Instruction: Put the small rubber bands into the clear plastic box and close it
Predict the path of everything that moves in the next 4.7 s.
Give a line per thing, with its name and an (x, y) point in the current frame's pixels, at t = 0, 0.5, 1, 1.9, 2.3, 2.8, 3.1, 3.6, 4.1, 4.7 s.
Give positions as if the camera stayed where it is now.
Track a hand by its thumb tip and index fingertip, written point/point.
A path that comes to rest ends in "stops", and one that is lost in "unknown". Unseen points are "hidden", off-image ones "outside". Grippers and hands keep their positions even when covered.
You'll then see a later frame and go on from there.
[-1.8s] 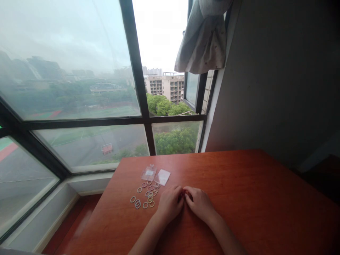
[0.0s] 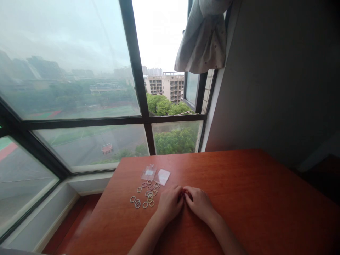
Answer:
clear plastic box with hinged lid: (156, 175) (156, 175) (156, 175) (156, 175) (175, 180) (185, 182) stops
pile of small colored rubber bands: (147, 195) (147, 195) (147, 195) (147, 195) (160, 209) (168, 209) (168, 208) (171, 212) (170, 210) (177, 212)
left hand: (181, 197)/(183, 197) (181, 197)/(183, 197) (181, 197)/(183, 197) (147, 177)/(148, 174) (169, 187)/(171, 183) (176, 193)/(179, 184) (170, 190)/(171, 194) (172, 204)/(177, 208) (160, 221)/(161, 205) (170, 208)/(173, 206)
right hand: (187, 194)/(183, 193) (187, 195)/(183, 194) (187, 195)/(183, 193) (187, 194)/(183, 195) (188, 191)/(185, 185) (194, 187)/(193, 180) (193, 190)/(190, 182) (195, 189)/(190, 181) (178, 213)/(176, 204) (184, 200)/(182, 202)

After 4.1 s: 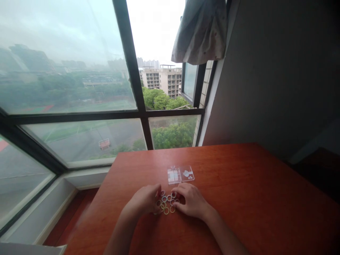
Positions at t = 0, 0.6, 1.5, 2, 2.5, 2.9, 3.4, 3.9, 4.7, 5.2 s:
pile of small colored rubber bands: (167, 203) (174, 204) (174, 202) (174, 202) (175, 204) (174, 203) (174, 205) stops
left hand: (157, 213)/(158, 198) (167, 200)/(170, 198) (156, 215)/(159, 203) (168, 208)/(166, 201) (170, 206)/(167, 200) (168, 198)/(169, 194) (168, 199)/(170, 192) (168, 198)/(169, 198) (165, 186)/(169, 183) (162, 187)/(165, 189)
right hand: (175, 205)/(173, 196) (181, 192)/(179, 194) (187, 197)/(181, 194) (182, 194)/(178, 194) (179, 196)/(175, 197) (182, 196)/(178, 193) (179, 200)/(178, 198) (177, 215)/(176, 200) (187, 185)/(183, 180) (184, 189)/(179, 186)

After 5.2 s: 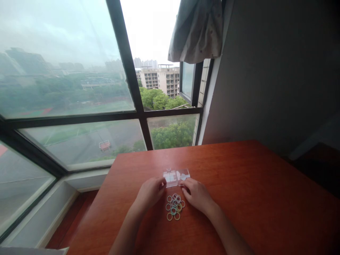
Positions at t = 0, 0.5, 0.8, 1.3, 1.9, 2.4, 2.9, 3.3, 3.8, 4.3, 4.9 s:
small rubber band: hidden hidden hidden (180, 197) (177, 188) (168, 180) (165, 173) hidden hidden hidden hidden
small rubber band: hidden hidden hidden hidden hidden hidden hidden hidden (179, 199) (178, 186) (178, 184)
left hand: (162, 188)/(165, 189) (164, 186)/(166, 186) (163, 187)/(165, 188) (163, 187)/(166, 189) (177, 189)/(176, 191) (168, 180)/(169, 183) (163, 176)/(163, 177) (163, 176)/(165, 177) (166, 177)/(168, 178) (175, 184)/(177, 186) (175, 186)/(176, 188)
right hand: (185, 189)/(179, 186) (182, 197)/(180, 196) (181, 201)/(178, 199) (181, 200)/(180, 199) (180, 188)/(180, 190) (181, 189)/(180, 189) (182, 199)/(180, 198) (182, 200)/(180, 200) (182, 201)/(179, 199) (179, 190)/(180, 191) (179, 185)/(181, 186)

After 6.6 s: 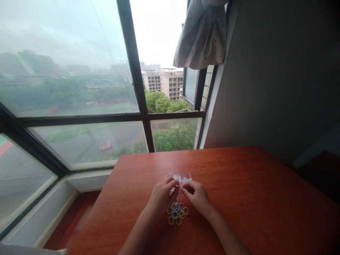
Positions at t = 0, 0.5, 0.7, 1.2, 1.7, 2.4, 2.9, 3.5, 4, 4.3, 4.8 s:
small rubber band: (180, 187) (180, 186) (180, 187) (168, 176) hidden hidden hidden hidden hidden hidden hidden
small rubber band: hidden hidden hidden (186, 210) (186, 210) (187, 210) (185, 204) (182, 188) (167, 175) hidden hidden
left hand: (178, 187)/(179, 188) (176, 186)/(177, 188) (178, 190)/(179, 192) (166, 178)/(167, 179) (165, 178)/(166, 179) (165, 179)/(167, 179) (165, 180)/(168, 179) (179, 191)/(181, 193) (165, 177)/(165, 179) stops
right hand: (182, 189)/(182, 191) (182, 188)/(182, 189) (182, 189)/(182, 189) (182, 190)/(181, 191) (184, 196)/(181, 197) (188, 211)/(185, 206) (188, 203)/(186, 205) (185, 189)/(184, 190) (184, 191)/(182, 190) (183, 194)/(181, 194) (179, 204)/(176, 203)

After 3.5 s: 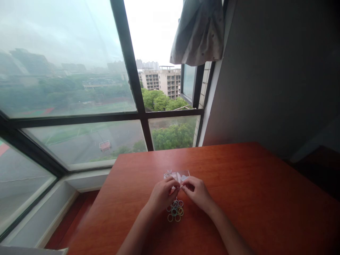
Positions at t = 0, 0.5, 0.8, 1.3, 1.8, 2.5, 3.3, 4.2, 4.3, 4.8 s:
small rubber band: (181, 186) (166, 174) hidden hidden hidden hidden hidden hidden hidden hidden
small rubber band: hidden hidden hidden hidden hidden hidden (176, 200) (178, 183) (170, 178) (166, 174)
left hand: (177, 189)/(180, 191) (164, 175)/(164, 177) (164, 176)/(164, 178) (164, 176)/(164, 178) (164, 177)/(166, 179) (164, 177)/(166, 178) (163, 178)/(166, 178) (174, 185)/(176, 186) (169, 179)/(171, 181) (164, 176)/(164, 177)
right hand: (183, 187)/(182, 188) (182, 189)/(180, 188) (181, 192)/(180, 192) (178, 202)/(175, 201) (179, 201)/(176, 200) (179, 199)/(175, 200) (178, 202)/(176, 202) (182, 185)/(181, 185) (181, 187)/(180, 188) (178, 196)/(177, 198)

